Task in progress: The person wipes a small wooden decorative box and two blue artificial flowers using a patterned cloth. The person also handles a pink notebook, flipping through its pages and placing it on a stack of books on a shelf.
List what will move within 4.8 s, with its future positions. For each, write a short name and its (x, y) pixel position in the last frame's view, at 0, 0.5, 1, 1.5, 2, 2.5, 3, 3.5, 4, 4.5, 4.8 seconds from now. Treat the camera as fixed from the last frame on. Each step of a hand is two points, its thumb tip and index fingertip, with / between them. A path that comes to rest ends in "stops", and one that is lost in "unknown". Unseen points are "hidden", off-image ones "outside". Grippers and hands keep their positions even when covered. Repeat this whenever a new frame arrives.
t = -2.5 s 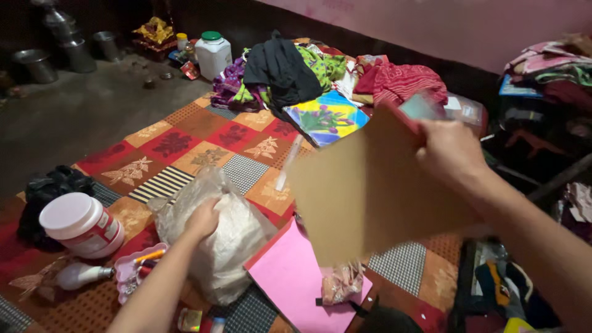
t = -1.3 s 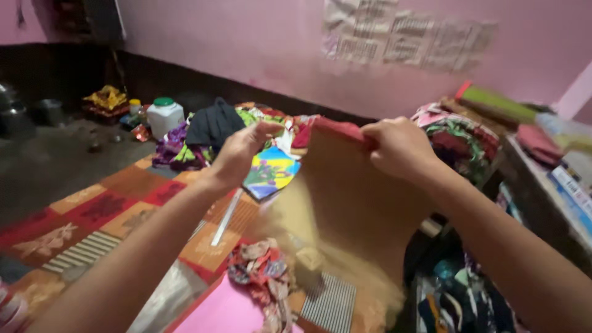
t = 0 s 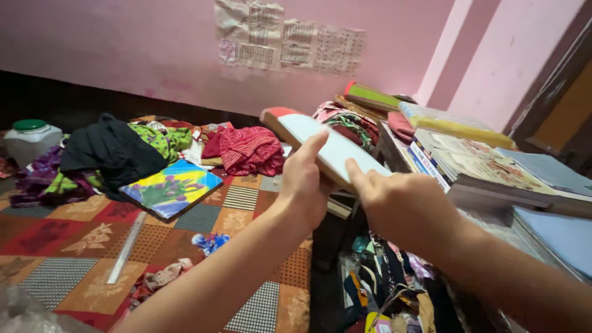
pale blue notebook with red spine and brown back: (328, 150) (328, 125) outside outside outside outside outside outside outside outside outside
left hand: (319, 136)/(330, 138) (283, 129)/(300, 117) (502, 262)/(519, 233) outside outside (508, 323)/(520, 322) (492, 310)/(502, 309) outside outside outside outside
right hand: (370, 194)/(352, 159) (407, 201)/(362, 224) outside outside unknown

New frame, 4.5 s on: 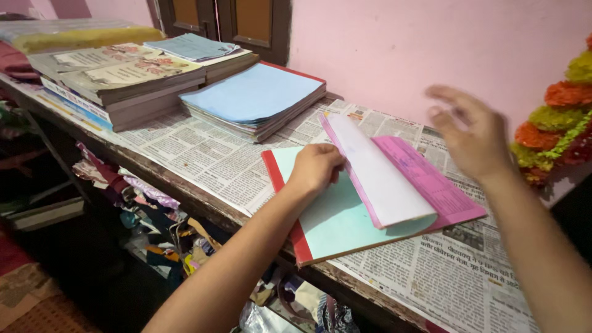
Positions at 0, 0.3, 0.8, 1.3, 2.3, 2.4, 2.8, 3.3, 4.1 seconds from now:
pale blue notebook with red spine and brown back: (370, 194) (369, 191) (369, 201) (380, 136) (264, 78) (250, 62) outside (249, 59) (244, 88)
left hand: (342, 158)/(341, 170) (333, 171)/(352, 156) (270, 153)/(286, 147) (207, 117)/(229, 105) outside outside outside (181, 62)/(171, 58) (194, 99)/(151, 76)
right hand: (433, 109)/(429, 94) (414, 123)/(415, 128) (303, 277)/(298, 196) (385, 75)/(382, 80) outside (352, 38)/(334, 8) outside (277, 71)/(293, 59) (263, 93)/(296, 81)

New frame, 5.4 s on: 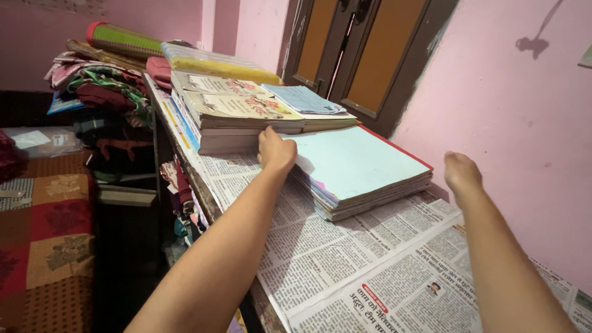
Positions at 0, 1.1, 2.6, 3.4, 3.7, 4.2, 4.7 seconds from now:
pale blue notebook with red spine and brown back: (356, 164) (318, 192) hidden hidden hidden hidden hidden
left hand: (286, 141)/(269, 126) (274, 105)/(266, 84) outside unknown
right hand: (450, 154)/(451, 157) (298, 98)/(295, 69) outside outside unknown

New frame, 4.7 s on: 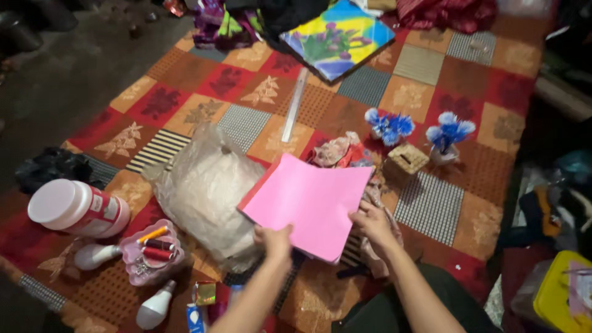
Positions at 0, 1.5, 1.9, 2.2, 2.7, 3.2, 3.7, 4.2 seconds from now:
pink notebook with red spine: (308, 203) (297, 196) (296, 199) (293, 192) (288, 186) (284, 187) stops
printed carbon paper sheets: hidden (324, 209) (324, 209) (323, 208) (323, 202) (323, 202) (318, 195) (317, 193)
left hand: (289, 221)/(257, 219) (226, 174)/(223, 173) (239, 187)/(231, 164) (277, 234)/(280, 211) (252, 221)/(244, 195) stops
right hand: (351, 215)/(345, 204) (342, 227)/(362, 202) (349, 225)/(366, 204) (350, 225)/(368, 209) (363, 204)/(371, 205) (365, 197)/(374, 192) (314, 233)/(312, 215) (312, 228)/(311, 213)

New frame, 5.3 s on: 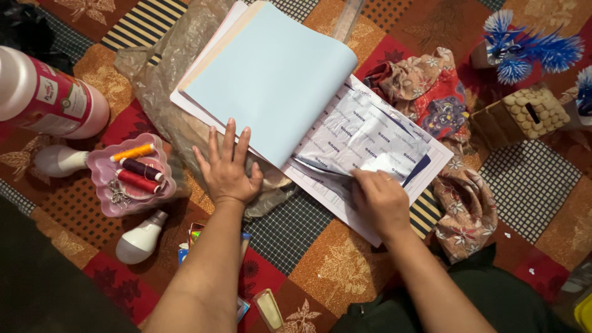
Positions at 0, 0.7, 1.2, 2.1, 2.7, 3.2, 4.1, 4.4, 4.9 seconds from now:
printed carbon paper sheets: (365, 139) (365, 142) (364, 140) (352, 154) (354, 158) (353, 159) (352, 156) (351, 156) (352, 150)
right hand: (352, 182)/(354, 171) (347, 199)/(345, 177) (354, 194)/(347, 181) (386, 141)/(404, 122) (395, 140)/(412, 126) (395, 142)/(410, 124) (386, 138)/(398, 116) (394, 127)/(397, 112) (363, 137)/(370, 114)

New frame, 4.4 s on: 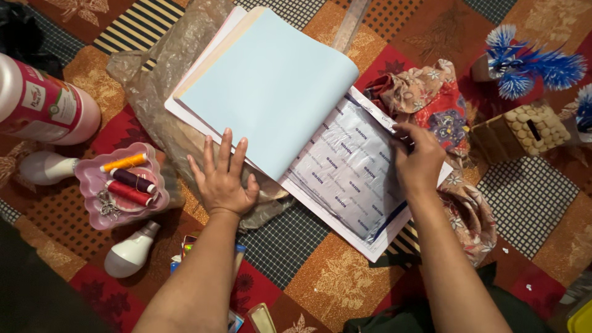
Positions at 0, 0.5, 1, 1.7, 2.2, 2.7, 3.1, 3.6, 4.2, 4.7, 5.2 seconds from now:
pink notebook with red spine: (310, 132) (309, 133) (308, 133) (308, 132) (309, 132) (312, 133) (311, 134) (314, 138) (332, 150) stops
printed carbon paper sheets: (350, 171) (353, 168) (358, 161) (350, 166) (353, 166) (360, 163) (357, 164) (351, 185) stops
left hand: (252, 173)/(246, 137) (252, 175)/(246, 139) (252, 174)/(245, 138) (251, 174)/(245, 138) (253, 173)/(247, 137) (255, 172)/(248, 138) (254, 174)/(245, 138) (258, 170)/(219, 134) (254, 171)/(241, 133) stops
right hand: (394, 141)/(398, 126) (363, 150)/(370, 127) (323, 169)/(351, 130) (357, 154)/(391, 124) (358, 156)/(391, 128) (327, 167)/(353, 127) (341, 163)/(371, 130) (249, 164)/(260, 110) (284, 176)/(313, 147) (302, 200)/(332, 159) (253, 155)/(245, 105)

